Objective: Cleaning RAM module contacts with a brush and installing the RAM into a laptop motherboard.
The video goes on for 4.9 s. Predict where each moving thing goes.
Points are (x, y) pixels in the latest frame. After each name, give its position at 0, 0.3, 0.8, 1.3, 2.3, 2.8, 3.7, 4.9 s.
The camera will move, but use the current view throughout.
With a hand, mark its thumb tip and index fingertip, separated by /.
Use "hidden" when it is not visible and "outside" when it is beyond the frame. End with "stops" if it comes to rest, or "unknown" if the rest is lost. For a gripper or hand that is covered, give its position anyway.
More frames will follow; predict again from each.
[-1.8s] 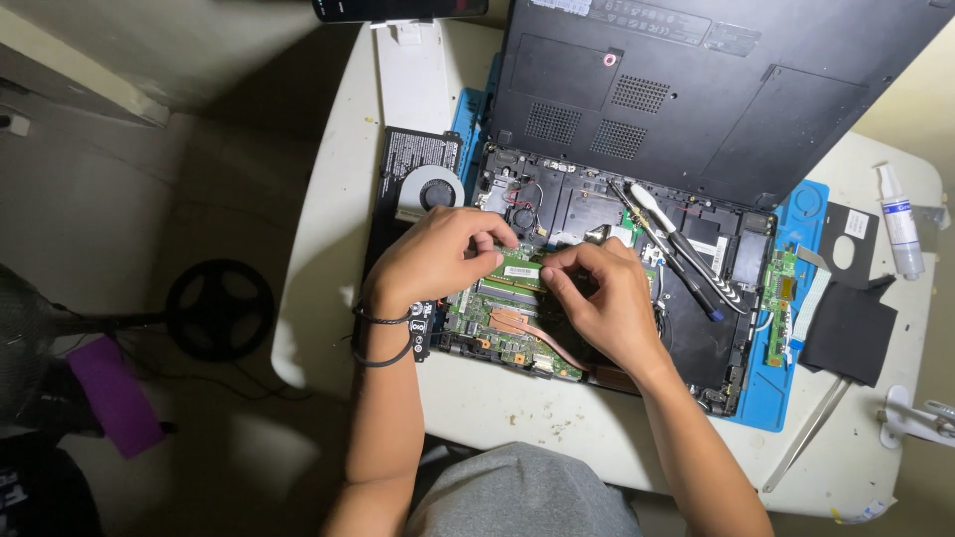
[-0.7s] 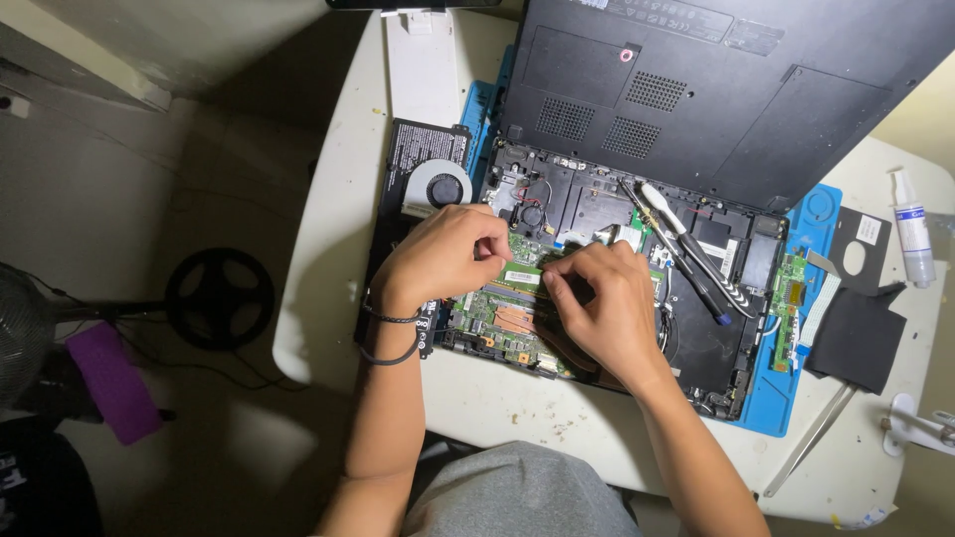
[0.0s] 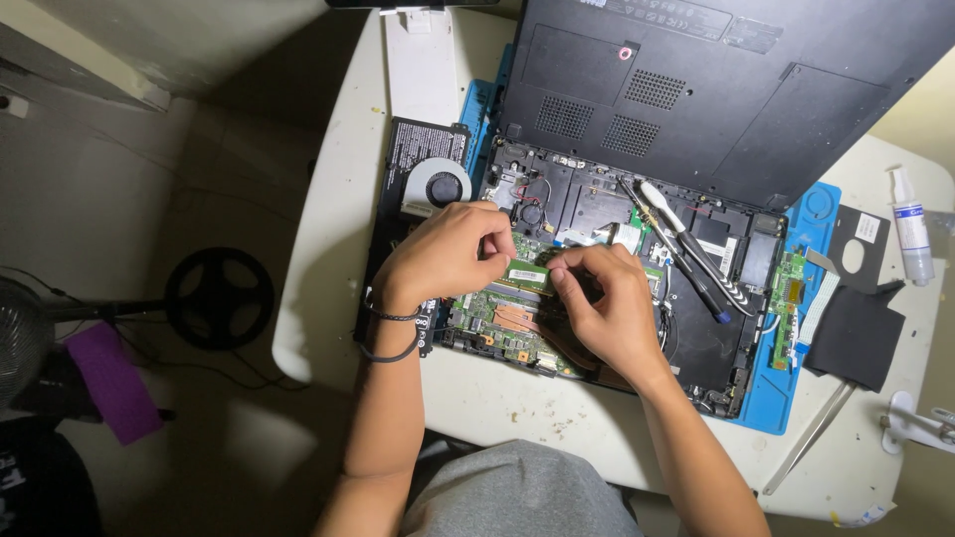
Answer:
left hand: (498, 253)/(493, 264) (508, 248)/(519, 257) (534, 254)/(547, 259) (539, 269)/(538, 267) (495, 255)/(486, 267) (487, 257)/(492, 264) (483, 252)/(494, 255) (545, 244)/(550, 248)
right hand: (554, 271)/(552, 270) (567, 267)/(560, 260) (543, 282)/(537, 274) (559, 264)/(561, 265) (545, 276)/(546, 279) (544, 290)/(543, 281) (563, 281)/(555, 275) (679, 259)/(669, 254)

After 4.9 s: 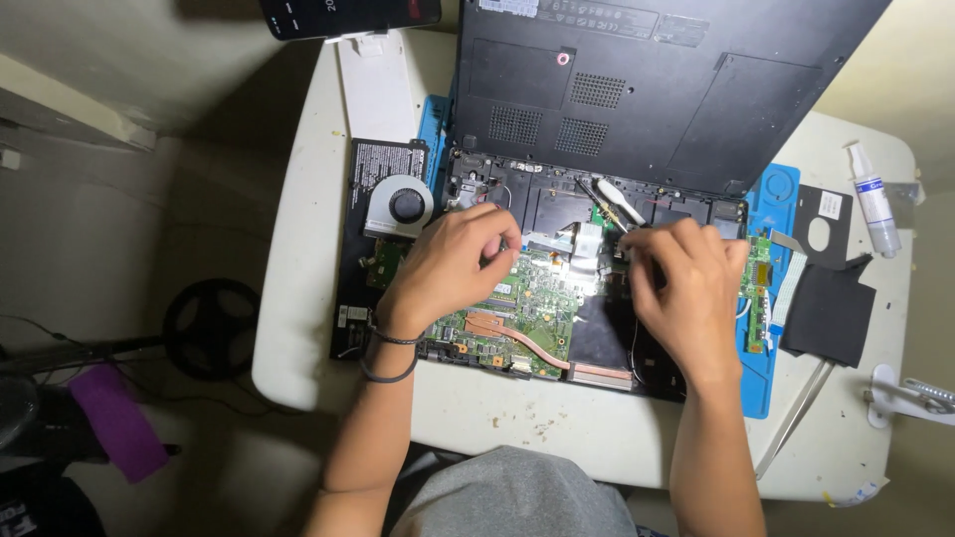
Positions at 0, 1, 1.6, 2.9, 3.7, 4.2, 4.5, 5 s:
white and black toothbrush: (636, 221) (709, 236) (680, 240) (633, 247) (631, 244) (609, 242) (605, 244) (600, 249)
left hand: (505, 249)/(510, 252) (626, 265)/(628, 265) (577, 237)/(574, 248) (551, 253)/(567, 252) (548, 258)/(563, 269) (560, 314)/(547, 300) (544, 285)/(555, 265) (391, 250)/(399, 264)
right hand: (640, 253)/(629, 248) (684, 264)/(690, 250) (676, 261)/(684, 240) (650, 261)/(633, 246) (655, 257)/(638, 245) (618, 240)/(610, 238) (507, 235)/(502, 234) (438, 246)/(426, 240)

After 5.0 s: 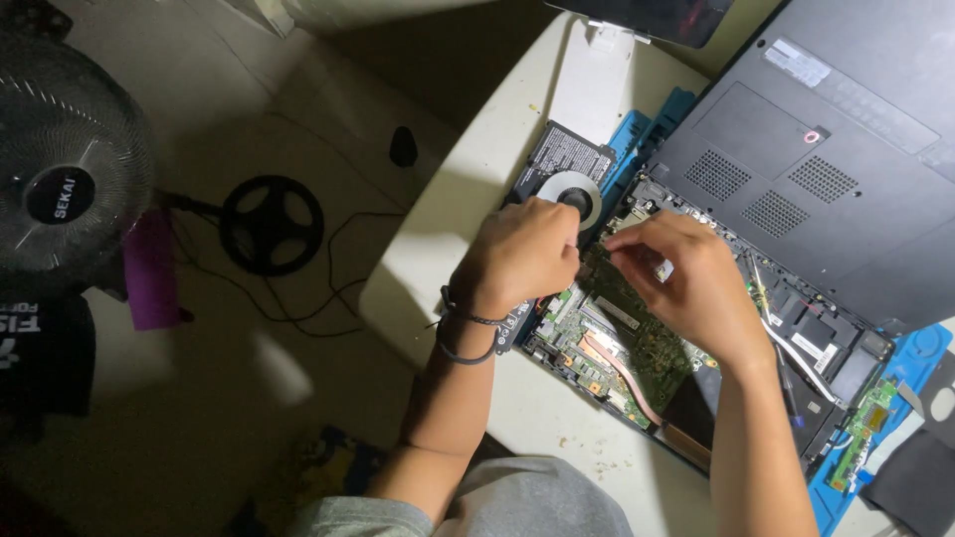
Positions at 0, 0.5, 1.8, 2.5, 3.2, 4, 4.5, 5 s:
small square green circuit board: hidden hidden hidden hidden (581, 250) (634, 281) hidden hidden
tiny narrow connector board: hidden hidden hidden hidden (566, 257) (585, 227) (569, 209) (566, 215)
left hand: (558, 241)/(557, 256) (529, 232)/(531, 258) (545, 227)/(541, 244) (520, 242)/(515, 248) (556, 252)/(562, 249) (577, 225)/(582, 222) (556, 214)/(564, 202) (552, 218)/(562, 208)
right hand: (613, 259)/(606, 248) (564, 259)/(559, 242) (578, 243)/(582, 239) (557, 246)/(549, 243) (585, 271)/(588, 238) (608, 273)/(602, 262) (575, 243)/(584, 235) (573, 236)/(580, 226)

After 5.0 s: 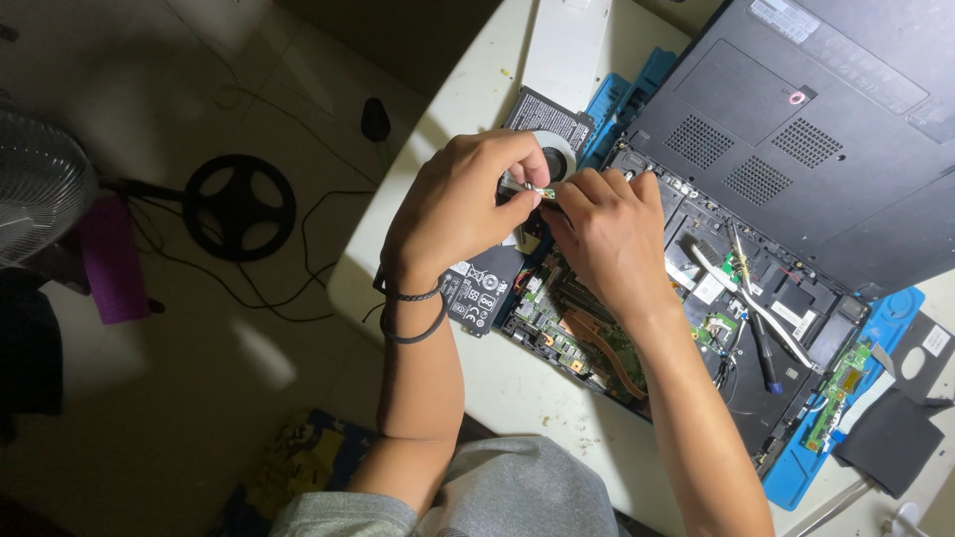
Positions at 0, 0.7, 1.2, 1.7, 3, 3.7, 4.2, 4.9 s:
silver laptop cooling fan: (548, 163) (548, 163) (548, 163) (548, 163) (549, 177) (587, 194) (716, 269) (712, 275)
tiny narrow connector board: (543, 192) (532, 197) (512, 209) (578, 252) hidden hidden hidden hidden
left hand: (528, 197)/(537, 186) (517, 200)/(527, 188) (498, 211)/(503, 202) (571, 250)/(584, 247) (524, 205)/(524, 195) (552, 219)/(553, 212) (664, 278)/(669, 266) (669, 253)/(685, 238)
right hand: (551, 213)/(559, 203) (546, 217)/(549, 211) (526, 248)/(528, 225) (618, 298)/(631, 278) (542, 230)/(580, 172) (572, 241)/(615, 195) (672, 311)/(720, 273) (681, 312)/(730, 279)

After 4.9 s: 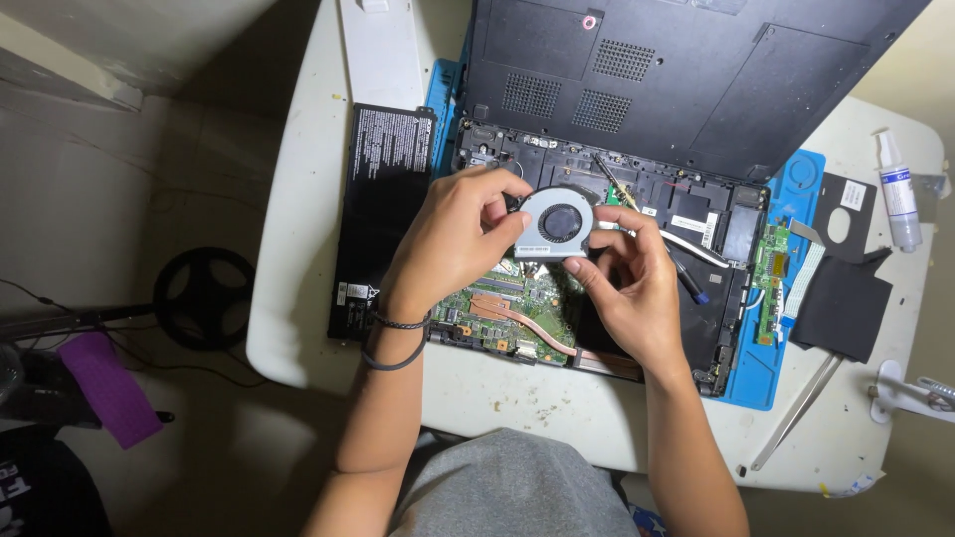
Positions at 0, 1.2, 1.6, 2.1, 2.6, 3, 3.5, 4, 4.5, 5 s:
white and black toothbrush: (666, 236) (666, 236) (666, 236) (666, 236) (666, 236) (655, 227) (698, 236) (663, 237) (694, 243) (681, 244)
silver laptop cooling fan: (555, 222) (536, 196) (539, 192) (542, 190) (549, 185) stops
tiny narrow connector board: hidden hidden hidden (531, 272) (587, 255) (598, 232) (621, 219) (621, 221) (621, 223) (611, 205)
left hand: (518, 214)/(529, 194) (508, 231)/(514, 216) (506, 222)/(512, 222) (517, 223)/(524, 225) (583, 261)/(591, 250) (595, 245)/(612, 228) (604, 220)/(619, 203) (598, 199)/(605, 190) (612, 220)/(620, 204) (601, 224)/(602, 185)
right hand: (567, 263)/(600, 215) (556, 224)/(569, 217) (557, 228)/(572, 219) (550, 267)/(548, 264) (601, 255)/(608, 251) (660, 251)/(671, 229) (709, 237)/(695, 238) (682, 246)/(666, 246) (711, 247)/(701, 249) (701, 250)/(692, 250)

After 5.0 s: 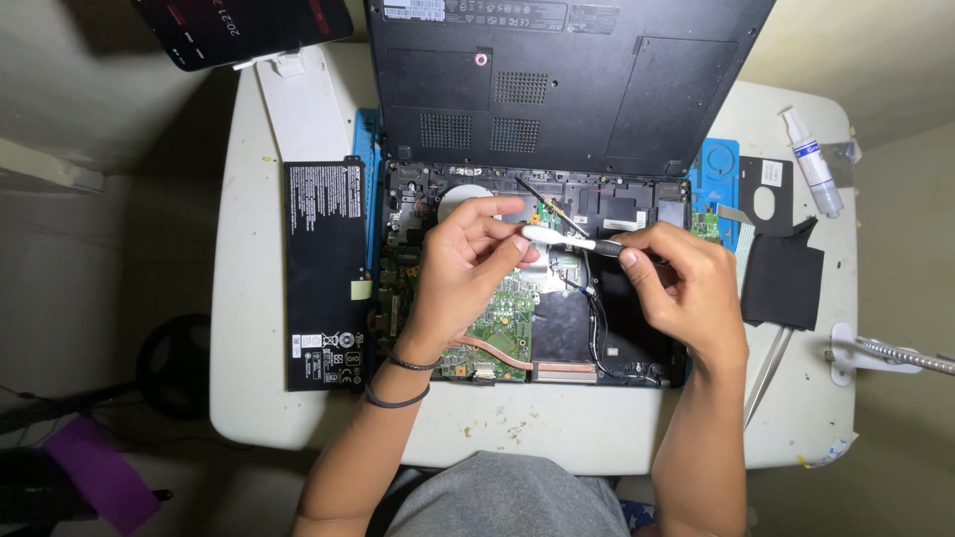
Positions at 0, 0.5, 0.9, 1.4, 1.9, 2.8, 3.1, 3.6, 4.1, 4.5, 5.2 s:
white and black toothbrush: (606, 248) (605, 249) (633, 223) (582, 255) (593, 246) (586, 270) (572, 273) (600, 261) (587, 246) (600, 241) (592, 250)
tiny narrow connector board: (530, 222) (531, 225) (538, 244) (552, 276) (560, 265) hidden hidden (556, 270) (528, 241) (505, 216) (516, 221)
left hand: (523, 241)/(519, 205) (519, 245)/(517, 215) (525, 256)/(524, 230) (543, 275)/(545, 249) (554, 277)/(556, 244) (548, 280)/(558, 261) (542, 276)/(548, 260) (552, 277)/(557, 263) (511, 232)/(514, 219) (494, 219)/(497, 210) (518, 231)/(530, 209)
right hand: (622, 251)/(615, 252) (620, 250)/(619, 254) (652, 232)/(639, 232) (561, 267)/(558, 258) (569, 253)/(566, 256) (567, 272)/(562, 274) (563, 267)/(557, 272) (563, 273)/(565, 275) (604, 245)/(595, 246) (616, 240)/(613, 246) (607, 244)/(603, 248)

